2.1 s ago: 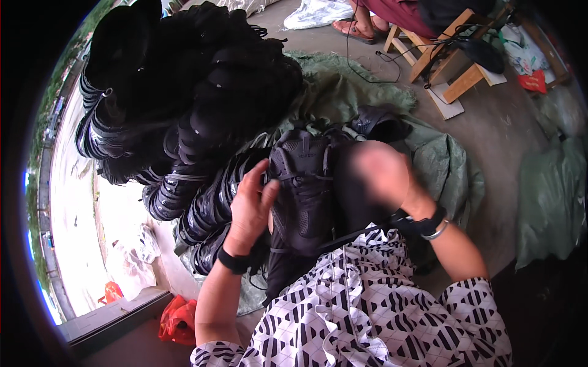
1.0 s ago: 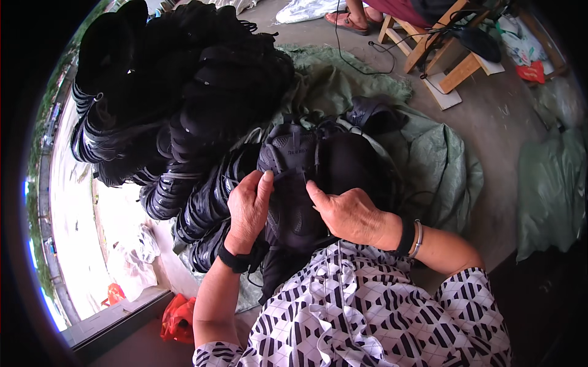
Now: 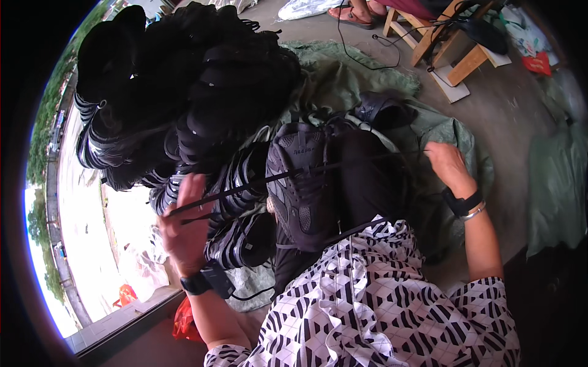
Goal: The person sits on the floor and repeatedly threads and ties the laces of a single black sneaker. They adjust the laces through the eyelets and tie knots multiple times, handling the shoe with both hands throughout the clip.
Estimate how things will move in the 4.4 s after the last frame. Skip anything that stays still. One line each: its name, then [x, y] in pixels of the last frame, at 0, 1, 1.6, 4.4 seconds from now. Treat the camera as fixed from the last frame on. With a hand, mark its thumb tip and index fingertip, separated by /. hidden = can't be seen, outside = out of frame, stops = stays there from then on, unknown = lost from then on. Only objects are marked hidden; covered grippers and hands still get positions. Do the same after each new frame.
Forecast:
black sneaker upper: [300, 186] [298, 182] [298, 185] [306, 213]
black shoelace: [299, 172] [304, 170] [306, 172] [311, 180]
left hand: [162, 217]/[178, 208] [271, 181]/[278, 166] [172, 250]/[173, 248] [298, 184]/[304, 177]
right hand: [427, 155]/[427, 157] [354, 185]/[356, 194] [479, 184]/[477, 180] [332, 174]/[329, 170]

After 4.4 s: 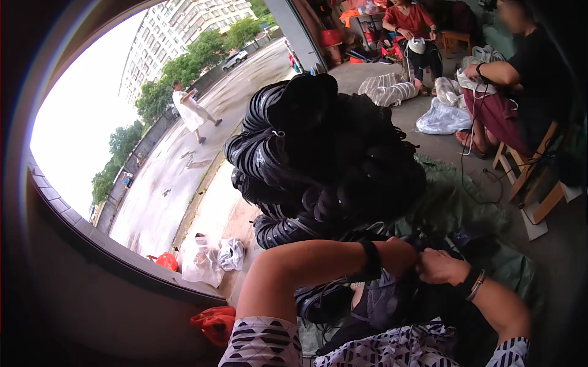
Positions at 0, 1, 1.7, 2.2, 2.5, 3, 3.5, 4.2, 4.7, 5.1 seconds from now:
black sneaker upper: [390, 295] [395, 293] [398, 289] [414, 287] [403, 275] [403, 276] [402, 275] [398, 278] [402, 283] [404, 275]
black shoelace: [406, 273] [411, 273] [399, 260] [428, 250] [405, 263] [408, 265] [408, 265] [401, 274] [405, 269] [409, 261]
left hand: [397, 272]/[402, 270] [414, 264]/[416, 258] [405, 243]/[409, 244] [425, 249]/[426, 257] [336, 227]/[342, 229] [375, 271]/[388, 267] [386, 260]/[384, 257] [382, 264]/[377, 260] [372, 260]/[373, 252] [320, 210]/[328, 203]
right hand: [422, 275]/[421, 272] [425, 274]/[421, 270] [407, 254]/[404, 254] [454, 225]/[443, 237] [541, 243]/[537, 244] [443, 257]/[441, 261] [428, 261]/[430, 262] [423, 290]/[427, 288] [435, 276]/[436, 272] [443, 268]/[440, 259]

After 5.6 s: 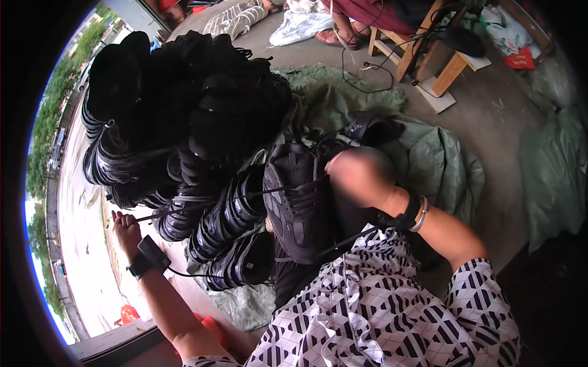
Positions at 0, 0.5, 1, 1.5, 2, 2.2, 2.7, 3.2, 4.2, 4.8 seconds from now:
black sneaker upper: [297, 202] [292, 208] [301, 202] [299, 203] [299, 204] [300, 202] [297, 207] [292, 209] [292, 215] [297, 206]
black shoelace: [294, 188] [292, 195] [302, 188] [299, 189] [298, 188] [300, 188] [291, 194] [289, 190] [292, 152] [292, 179]
left hand: [117, 214]/[114, 208] [153, 223]/[146, 214] [269, 187]/[272, 185] [272, 194]/[275, 202] [277, 182]/[277, 192] [281, 182]/[275, 182] [273, 197]/[277, 183] [282, 170]/[281, 177] [285, 155]/[296, 159] [230, 182]/[240, 177]
right hand: [334, 173]/[332, 169] [382, 171]/[377, 177] [329, 180]/[332, 179] [323, 175]/[326, 174] [330, 178]/[328, 176] [325, 174]/[324, 171] [320, 182]/[318, 176] [306, 149]/[305, 151] [321, 101]/[316, 97] [409, 88]/[403, 89]

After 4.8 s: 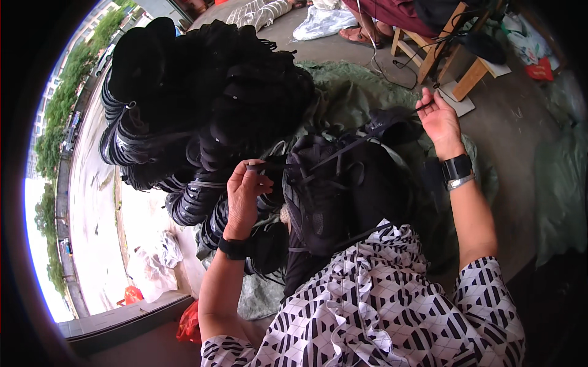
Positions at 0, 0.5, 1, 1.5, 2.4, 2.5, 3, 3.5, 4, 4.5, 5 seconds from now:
black shoelace: [314, 169] [311, 176] [317, 176] [314, 178] [315, 177] [316, 176] [317, 176] [316, 175] [315, 178] [319, 182] [313, 185]
left hand: [253, 167]/[263, 163] [192, 174]/[198, 165] [295, 183]/[287, 178] [201, 184]/[210, 181] [288, 180]/[289, 193] [286, 177]/[289, 187] [286, 170]/[293, 180] [289, 173]/[292, 185] [291, 173]/[294, 186] [294, 169]/[289, 173] [289, 170]/[290, 178]
right hand: [431, 90]/[426, 91] [355, 141]/[348, 139] [344, 164]/[349, 163] [343, 164]/[349, 166] [341, 165]/[341, 165] [337, 164]/[342, 163] [358, 151]/[360, 155] [344, 173]/[341, 167] [336, 198]/[343, 194] [314, 160]/[310, 156] [307, 168]/[301, 165]

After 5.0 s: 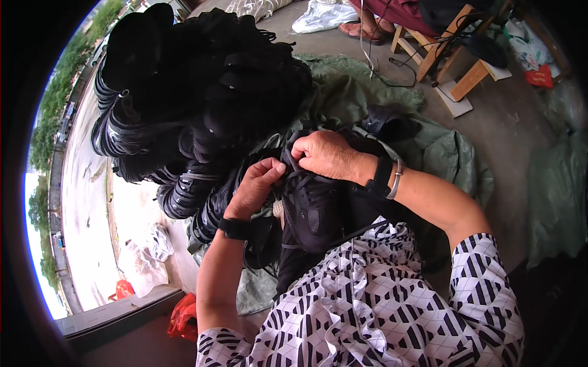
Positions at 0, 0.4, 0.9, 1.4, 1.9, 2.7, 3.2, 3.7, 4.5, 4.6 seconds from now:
black sneaker upper: [311, 195] [313, 191] [308, 189] [236, 196] [242, 197] hidden hidden hidden hidden hidden
black shoelace: [309, 180] [313, 173] [307, 175] [247, 190] [205, 201] hidden hidden hidden hidden hidden
black sneaker upper: hidden hidden hidden [298, 208] [309, 206] [304, 190] [318, 194] [315, 195] [306, 188] [306, 188]
left hand: [285, 164]/[285, 172] [286, 159]/[287, 172] [261, 151]/[272, 159] [232, 166]/[249, 159] [219, 195]/[210, 183] [264, 163]/[281, 163] [303, 177]/[284, 145] [311, 181]/[288, 143] [287, 229]/[290, 230] [291, 226]/[294, 226]
right hand: [304, 162]/[297, 158] [326, 141]/[330, 138] [339, 158]/[333, 144] [327, 172]/[318, 155] [296, 155]/[303, 149] [313, 136]/[317, 132] [310, 141]/[308, 138] [324, 148]/[315, 133] [406, 185]/[404, 194] [413, 183]/[413, 189]

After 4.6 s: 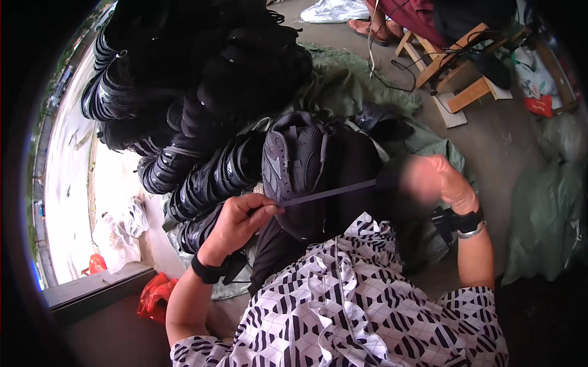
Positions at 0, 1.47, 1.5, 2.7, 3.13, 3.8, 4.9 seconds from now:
black sneaker upper: [296, 172] [299, 172] [297, 172] [301, 171] [302, 169] [305, 173] [308, 173]
black shoelace: [326, 194] [332, 202] [333, 202] [339, 202] [308, 183] [316, 188] [317, 192]
left hand: [275, 211]/[278, 211] [296, 207]/[297, 209] [296, 208]/[296, 209] [287, 220]/[287, 220] [296, 175]/[289, 179] [293, 172]/[280, 170] [305, 189]/[284, 180]
right hand: [406, 184]/[405, 190] [329, 152]/[330, 149] [329, 147]/[331, 143] [413, 182]/[411, 170] [324, 179]/[322, 185] [331, 166]/[330, 168] [322, 191]/[322, 191]

